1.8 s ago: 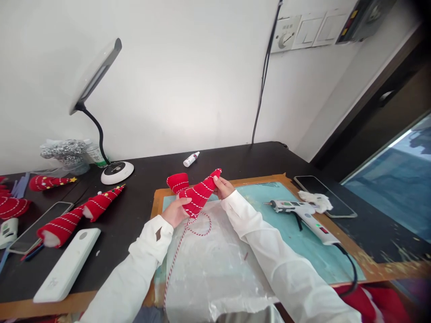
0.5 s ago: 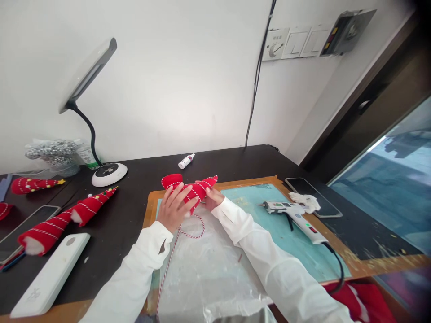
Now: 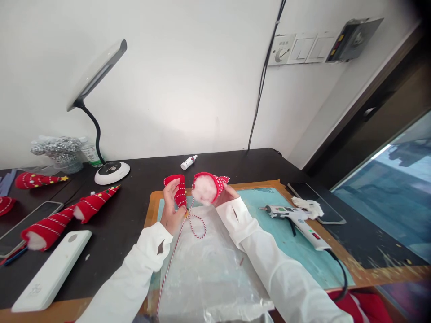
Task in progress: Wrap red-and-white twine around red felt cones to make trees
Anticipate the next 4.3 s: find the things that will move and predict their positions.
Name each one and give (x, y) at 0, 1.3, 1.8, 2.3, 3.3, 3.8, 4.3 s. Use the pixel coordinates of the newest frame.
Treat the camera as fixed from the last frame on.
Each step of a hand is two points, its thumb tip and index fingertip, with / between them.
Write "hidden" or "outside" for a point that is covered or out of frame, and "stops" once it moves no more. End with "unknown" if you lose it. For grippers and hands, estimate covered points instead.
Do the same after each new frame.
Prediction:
red felt cone wrapped in twine: (209, 188) hidden (193, 218) (182, 202) (116, 258) stops
red and blue thread snips: (14, 257) (14, 257) (14, 257) (14, 257) hidden (13, 259) outside
red-and-white twine: (185, 221) hidden (173, 244) (173, 230) (172, 248) stops
left hand: (186, 205)/(179, 183) (190, 197)/(192, 198) (194, 218)/(202, 196) (186, 205)/(176, 190) (13, 256)/(17, 245) (14, 260)/(13, 260) outside

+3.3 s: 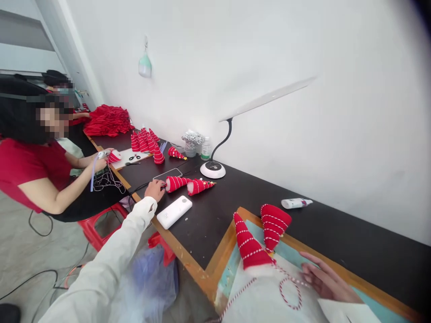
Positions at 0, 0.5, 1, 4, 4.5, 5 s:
red felt cone wrapped in twine: (249, 246) (249, 246) (249, 246) hidden (243, 206) (236, 196)
red and blue thread snips: hidden (161, 188) (159, 182) (326, 250) hidden hidden
red-and-white twine: (259, 276) (259, 276) (259, 276) hidden (269, 267) (274, 272)
left hand: (165, 188)/(166, 184) (161, 190)/(160, 189) (161, 178)/(162, 182) unknown
right hand: (306, 262)/(300, 253) (307, 263)/(301, 255) (308, 261)/(303, 256) (320, 246)/(315, 236) unknown

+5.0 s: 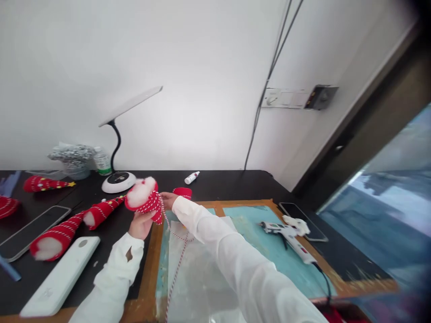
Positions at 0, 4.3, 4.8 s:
red-and-white twine: (186, 240) (196, 232) (196, 232)
left hand: (156, 210)/(156, 195) (162, 203)/(162, 204) (165, 203)/(164, 203)

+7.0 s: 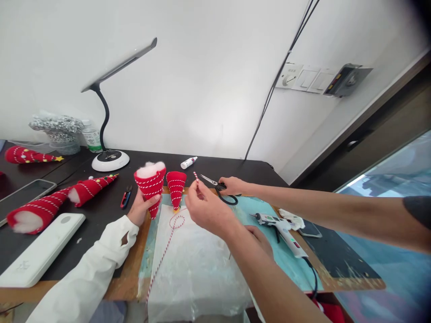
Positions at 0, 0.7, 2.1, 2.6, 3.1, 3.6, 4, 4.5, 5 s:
red felt cone wrapped in twine: (152, 186) (167, 191) (214, 164) stops

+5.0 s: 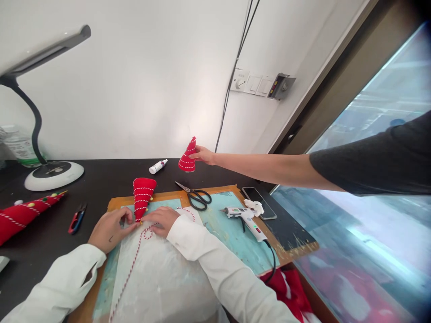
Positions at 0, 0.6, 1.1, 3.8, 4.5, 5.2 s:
red felt tree with twine and gold star: (143, 196) (143, 192) (144, 190) (146, 180) stops
plain red felt cone: hidden hidden hidden (311, 278) (152, 203) (159, 205)
left hand: (139, 222)/(129, 223) (133, 217)/(130, 215) (129, 209)/(121, 207) (162, 208)/(163, 208) (136, 190)/(142, 190) (154, 199)/(154, 189)
right hand: (150, 229)/(141, 219) (150, 231)/(141, 220) (151, 230)/(141, 222) (305, 296)/(302, 277) (163, 209)/(168, 196) (165, 213)/(165, 197)

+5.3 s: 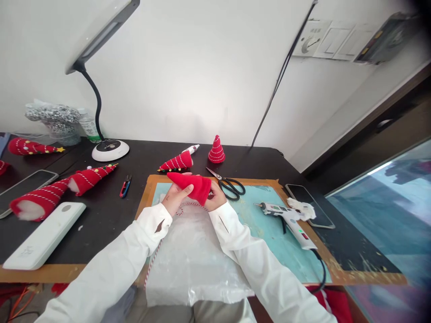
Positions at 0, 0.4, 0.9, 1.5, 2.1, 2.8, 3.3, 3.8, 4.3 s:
plain red felt cone: (193, 187) (195, 190) (197, 190) (190, 190) (185, 181) (184, 181) (189, 185) (187, 180) (187, 184)
left hand: (193, 185)/(191, 171) (190, 181)/(192, 171) (190, 181)/(192, 176) (195, 188)/(196, 179) (191, 184)/(189, 171) (181, 175)/(186, 175) (196, 191)/(195, 174) (186, 179)/(192, 171) (196, 187)/(192, 187)
right hand: (195, 195)/(198, 180) (196, 194)/(199, 186) (201, 192)/(201, 189) (194, 196)/(194, 192) (195, 200)/(190, 193) (188, 210)/(183, 189) (190, 205)/(184, 197) (198, 191)/(192, 190) (193, 193)/(194, 201)

